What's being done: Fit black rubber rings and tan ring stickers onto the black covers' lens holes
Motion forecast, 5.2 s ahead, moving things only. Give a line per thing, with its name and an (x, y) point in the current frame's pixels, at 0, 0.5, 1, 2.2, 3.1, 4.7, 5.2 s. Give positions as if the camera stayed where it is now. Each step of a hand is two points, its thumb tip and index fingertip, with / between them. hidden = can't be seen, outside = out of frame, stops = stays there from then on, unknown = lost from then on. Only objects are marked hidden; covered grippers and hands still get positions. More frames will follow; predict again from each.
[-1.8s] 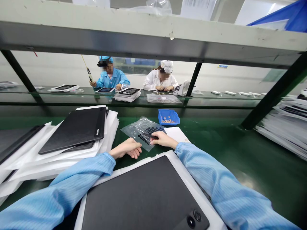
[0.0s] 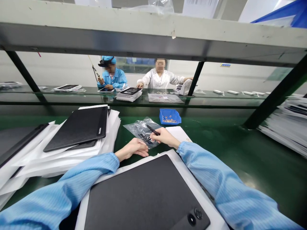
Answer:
black tweezers: (153, 130) (187, 166) (201, 194) (206, 180) (194, 175) (208, 145) (216, 155)
black tablet cover with white liner: (145, 197) (145, 197) (145, 197) (151, 209) (151, 212) hidden hidden
left hand: (150, 146)/(149, 149) (169, 184)/(153, 187) (177, 218)/(162, 219) (165, 171)/(157, 168) (161, 167)/(155, 154) unknown
right hand: (151, 138)/(152, 141) (184, 180)/(187, 185) (198, 210)/(203, 216) (196, 186)/(205, 192) (187, 180)/(191, 189) (194, 141)/(195, 151) (199, 160)/(203, 168)

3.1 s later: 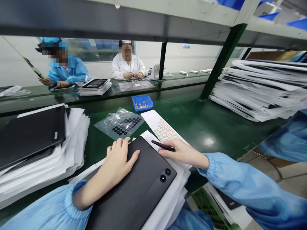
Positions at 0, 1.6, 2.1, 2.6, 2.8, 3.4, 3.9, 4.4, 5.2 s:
black tweezers: (164, 146) (167, 118) (172, 124) (173, 116) (168, 118) (170, 117) (189, 163) (189, 163) (190, 165)
black tablet cover with white liner: (132, 188) hidden hidden (30, 132) stops
right hand: (158, 152)/(163, 157) (154, 118)/(159, 126) (159, 132)/(166, 138) (164, 113)/(167, 120) (161, 116)/(164, 119) (162, 114)/(164, 120) (180, 162)/(181, 172) (180, 161)/(181, 172) (179, 164)/(181, 173)

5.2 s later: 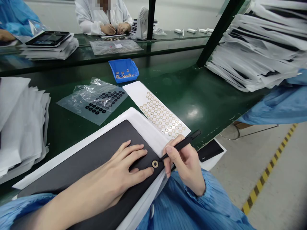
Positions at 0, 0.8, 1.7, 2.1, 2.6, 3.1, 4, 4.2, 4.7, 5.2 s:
black tweezers: (180, 145) (186, 149) (188, 156) (187, 156) (190, 164) (143, 34) (96, 105) (98, 117) (98, 112) (97, 102)
tan ring sticker: (155, 164) (156, 164) (155, 165) (154, 165) (153, 178) (128, 66) hidden hidden hidden hidden
left hand: (126, 173)/(153, 169) (125, 177)/(154, 163) (127, 169)/(151, 165) (129, 171)/(151, 163) (138, 179)/(150, 163) (141, 179)/(151, 159) (81, 110)/(80, 122) (87, 115)/(86, 120) (92, 117)/(93, 123) (93, 114)/(95, 124)
right hand: (167, 145)/(169, 153) (175, 151)/(173, 152) (169, 156)/(169, 159) (169, 156)/(168, 159) (174, 164)/(172, 169) (122, 40)/(131, 47) (100, 114)/(102, 115) (103, 123)/(104, 121) (101, 117)/(103, 116) (103, 109)/(106, 111)

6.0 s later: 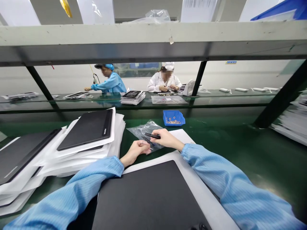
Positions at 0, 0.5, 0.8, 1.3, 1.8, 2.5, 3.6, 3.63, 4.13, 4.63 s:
black tweezers: (153, 135) (151, 139) (154, 136) (156, 133) (205, 188) (211, 217) (208, 183) (207, 182) (209, 174) (229, 165)
black tablet cover with white liner: (149, 201) (149, 201) (149, 201) (149, 201) (149, 201) (149, 201) (155, 215) (155, 215) (155, 215) (158, 207)
left hand: (149, 142)/(150, 143) (151, 144)/(151, 144) (152, 147)/(152, 148) (148, 155)/(134, 157) outside/(192, 226) (185, 227)/outside (171, 177)/(167, 161) (171, 176)/(167, 160) (168, 171)/(162, 154) (153, 154)/(146, 159)
right hand: (152, 140)/(153, 141) (150, 144)/(152, 147) (151, 143)/(153, 145) (152, 140)/(154, 142) (199, 198)/(204, 206) (207, 227)/outside (200, 186)/(205, 188) (199, 185)/(205, 187) (196, 175)/(202, 185) (201, 180)/(199, 163)

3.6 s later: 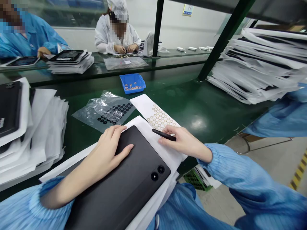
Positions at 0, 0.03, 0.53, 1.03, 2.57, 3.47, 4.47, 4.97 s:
black tweezers: (164, 135) (164, 134) (163, 128) (176, 115) (173, 110) (166, 97) (192, 146) (193, 145)
black tablet cover with white liner: (120, 182) (120, 182) (115, 187) (105, 190) outside stops
left hand: (131, 144)/(128, 130) (131, 144)/(127, 130) (128, 140)/(122, 125) (93, 132)/(93, 140) (65, 140)/(74, 124) (153, 118)/(152, 115) (158, 170)/(172, 163) (156, 168)/(171, 163)
right hand: (158, 140)/(162, 139) (158, 139)/(162, 139) (151, 134)/(158, 140) (152, 138)/(153, 122) (165, 96)/(166, 112) (157, 95)/(160, 99) (188, 141)/(185, 149) (188, 142)/(185, 149)

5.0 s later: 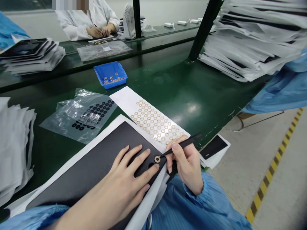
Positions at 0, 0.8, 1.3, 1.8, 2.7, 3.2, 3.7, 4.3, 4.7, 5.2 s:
black tweezers: (181, 145) (192, 156) (195, 159) (194, 162) (101, 48) (84, 119) (80, 108) (76, 121) (76, 122) (79, 119)
tan ring sticker: (157, 159) (158, 158) (158, 159) (158, 160) (100, 67) hidden hidden hidden hidden hidden
left hand: (140, 178)/(158, 167) (142, 178)/(159, 161) (150, 176)/(159, 159) (151, 178)/(159, 161) (134, 179)/(141, 156) (102, 154)/(99, 164) (74, 125)/(84, 132) (82, 126)/(87, 126) (84, 127)/(89, 127) (87, 129)/(91, 130)
right hand: (175, 142)/(173, 149) (176, 151)/(176, 156) (181, 154)/(180, 156) (179, 155)/(177, 160) (99, 56)/(97, 53) (79, 127)/(81, 120) (82, 117)/(87, 120) (80, 127)/(83, 131) (83, 128)/(85, 133) (87, 126)/(87, 130)

